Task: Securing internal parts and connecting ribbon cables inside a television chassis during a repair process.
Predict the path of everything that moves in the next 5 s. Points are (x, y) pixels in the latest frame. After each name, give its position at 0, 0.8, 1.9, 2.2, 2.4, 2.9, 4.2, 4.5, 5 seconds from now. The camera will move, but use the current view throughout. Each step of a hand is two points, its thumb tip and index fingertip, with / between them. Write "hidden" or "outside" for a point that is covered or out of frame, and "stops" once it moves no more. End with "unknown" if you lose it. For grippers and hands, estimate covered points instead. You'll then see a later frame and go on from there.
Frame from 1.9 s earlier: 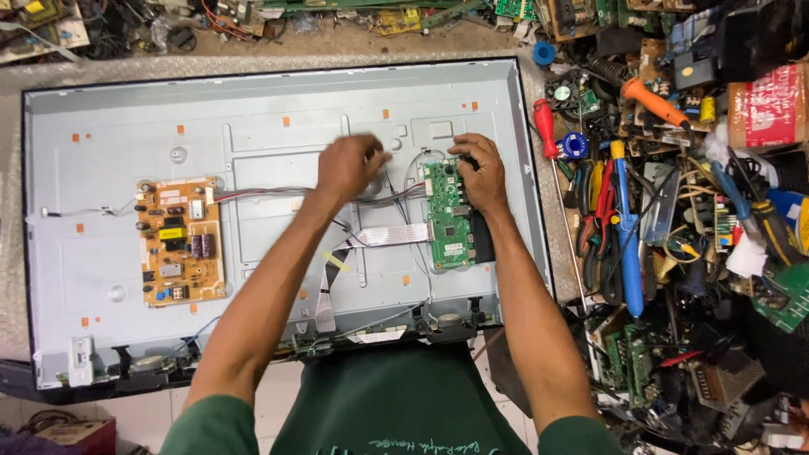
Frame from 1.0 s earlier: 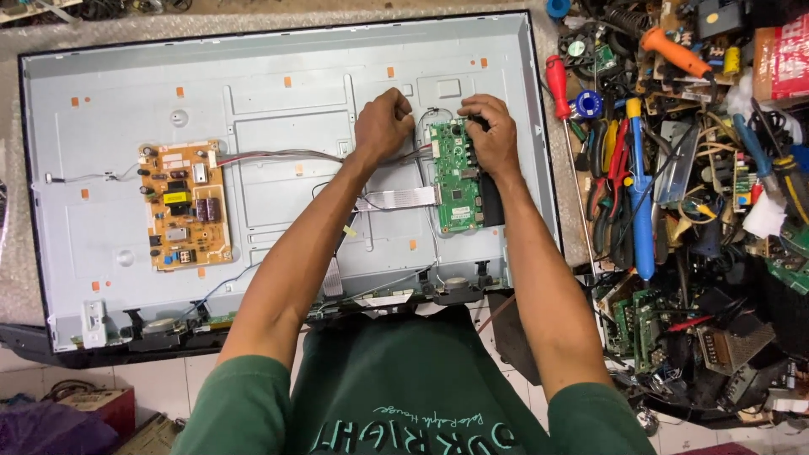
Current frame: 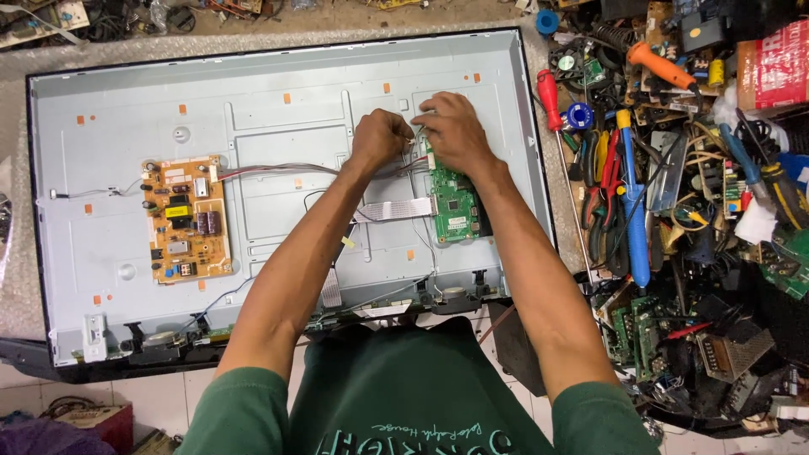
right hand: (426, 128)/(416, 123) (417, 139)/(419, 137) (424, 130)/(419, 133) (446, 123)/(443, 121) (436, 146)/(431, 149) (420, 169)/(413, 168) (483, 168)/(479, 152) stops

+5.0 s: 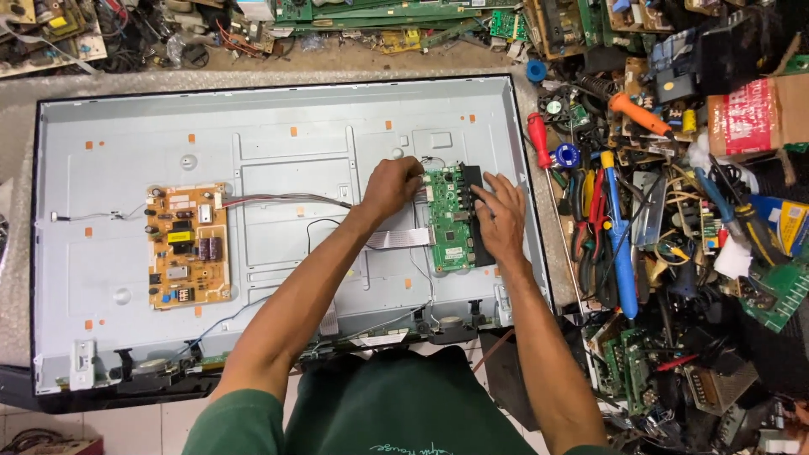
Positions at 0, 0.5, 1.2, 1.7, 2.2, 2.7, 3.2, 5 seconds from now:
thin blue and black speaker wire: (311, 224) (310, 224) (308, 225) (314, 229) (315, 231) (321, 276) stops
left hand: (417, 182)/(422, 172) (417, 177)/(421, 171) (414, 181)/(418, 182) (410, 181)/(410, 178) (409, 181)/(411, 177) (407, 217)/(408, 220) (426, 232)/(426, 219) (404, 300)/(420, 288)
right hand: (479, 199)/(470, 185) (479, 198)/(474, 179) (481, 202)/(475, 181) (481, 202)/(475, 182) (483, 203)/(475, 184) (484, 203)/(476, 184) (483, 204)/(475, 186) outside

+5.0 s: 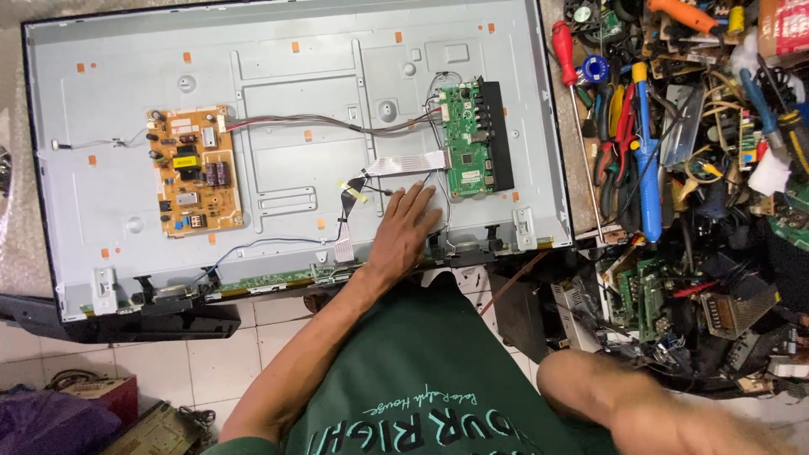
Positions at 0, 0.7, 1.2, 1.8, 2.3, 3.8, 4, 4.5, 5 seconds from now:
thin blue and black speaker wire: (344, 200) (344, 200) (344, 200) (344, 200) (344, 200) (327, 217) (339, 217) (327, 241) (294, 253)
left hand: (422, 227)/(439, 214) (436, 219)/(447, 210) (437, 218)/(447, 205) (415, 121)/(420, 113) (430, 124)/(426, 116) (347, 241)/(331, 214) (336, 233)/(341, 217) (259, 265)/(254, 251) (203, 304)/(123, 309)
right hand: (714, 354)/(682, 348) (452, 242)/(446, 222) (452, 241)/(447, 221) (453, 242)/(447, 223) (456, 241)/(448, 222) (390, 218)/(381, 193) (395, 211)/(386, 191) (341, 232)/(334, 226) (314, 242)/(306, 240)

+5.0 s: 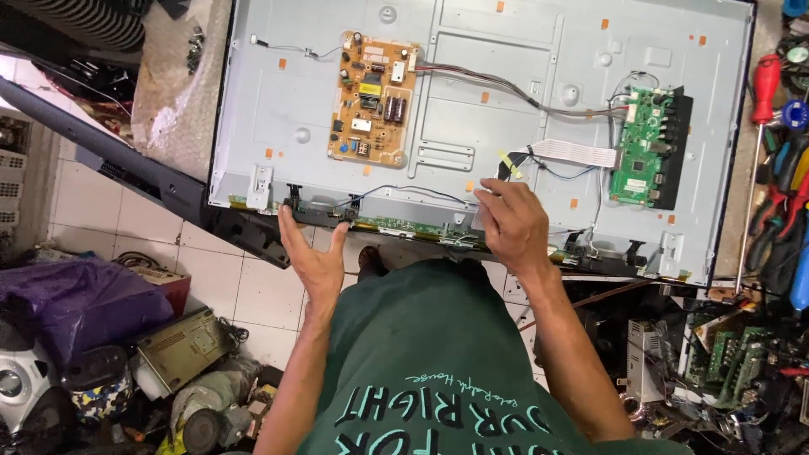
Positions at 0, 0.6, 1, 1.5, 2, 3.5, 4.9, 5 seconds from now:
thin blue and black speaker wire: (468, 205) (483, 206) (432, 193) (472, 206) (449, 203) (489, 207) (541, 225) (544, 224)
left hand: (347, 226)/(286, 206) (384, 201)/(385, 189) (365, 194)/(377, 188) (366, 190)/(382, 190) (369, 190)/(384, 187) (445, 224)/(461, 208) (534, 222)/(539, 228) (533, 222)/(539, 227)
right hand: (482, 201)/(476, 196) (507, 201)/(490, 188) (439, 200)/(430, 193) (411, 190)/(400, 191) (461, 188)/(445, 186) (540, 185)/(533, 180) (596, 224)/(600, 222) (596, 225)/(600, 223)

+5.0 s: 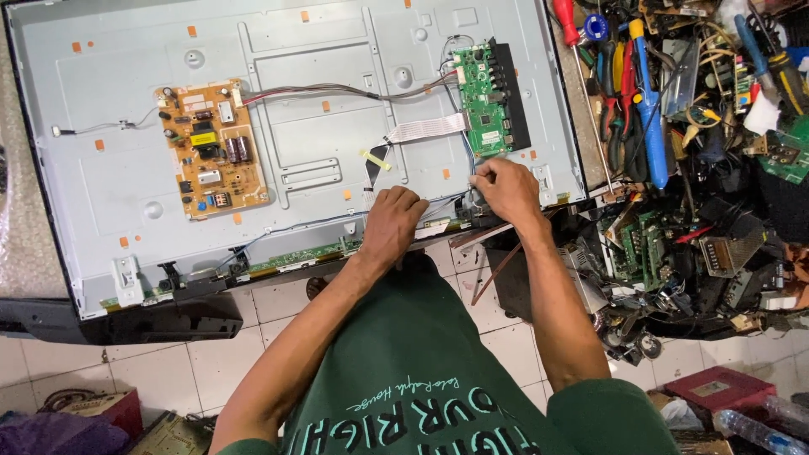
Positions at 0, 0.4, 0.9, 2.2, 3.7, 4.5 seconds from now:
left hand: (416, 205)/(424, 207) (433, 203)/(438, 206) (456, 196)/(462, 197) (464, 190)/(468, 175) (465, 181)/(472, 181) (469, 178)/(467, 176)
right hand: (474, 184)/(477, 181) (477, 185)/(478, 183) (477, 183)/(477, 178) (485, 197)/(489, 190) (489, 204)/(477, 196) (493, 204)/(479, 195)

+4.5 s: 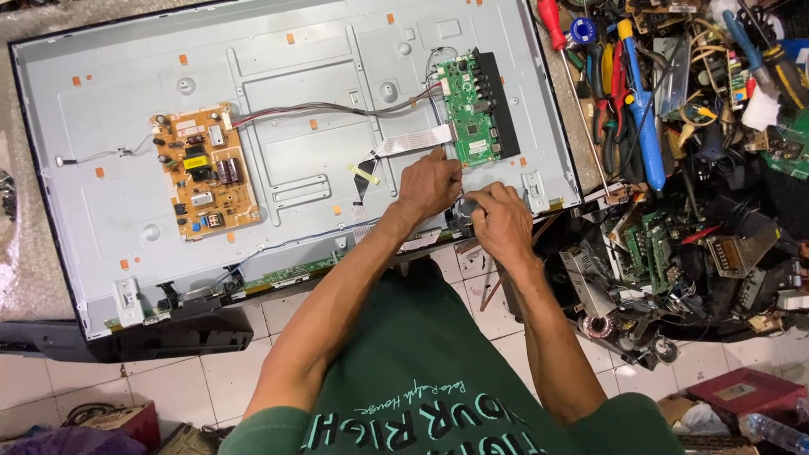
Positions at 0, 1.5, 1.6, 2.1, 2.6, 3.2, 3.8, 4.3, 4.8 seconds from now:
left hand: (457, 186)/(455, 183) (442, 207)/(441, 203) (442, 206)/(439, 208) (450, 182)/(450, 186) (449, 183)/(450, 185) (424, 97)/(429, 87) (436, 91)/(437, 79) (431, 96)/(436, 80) (430, 100)/(439, 83)
right hand: (482, 210)/(468, 202) (475, 210)/(463, 204) (476, 210)/(463, 203) (471, 208)/(463, 199) (463, 200)/(463, 192) (514, 114)/(517, 97) (504, 111)/(503, 86) (470, 58)/(456, 54) (469, 48)/(459, 46)

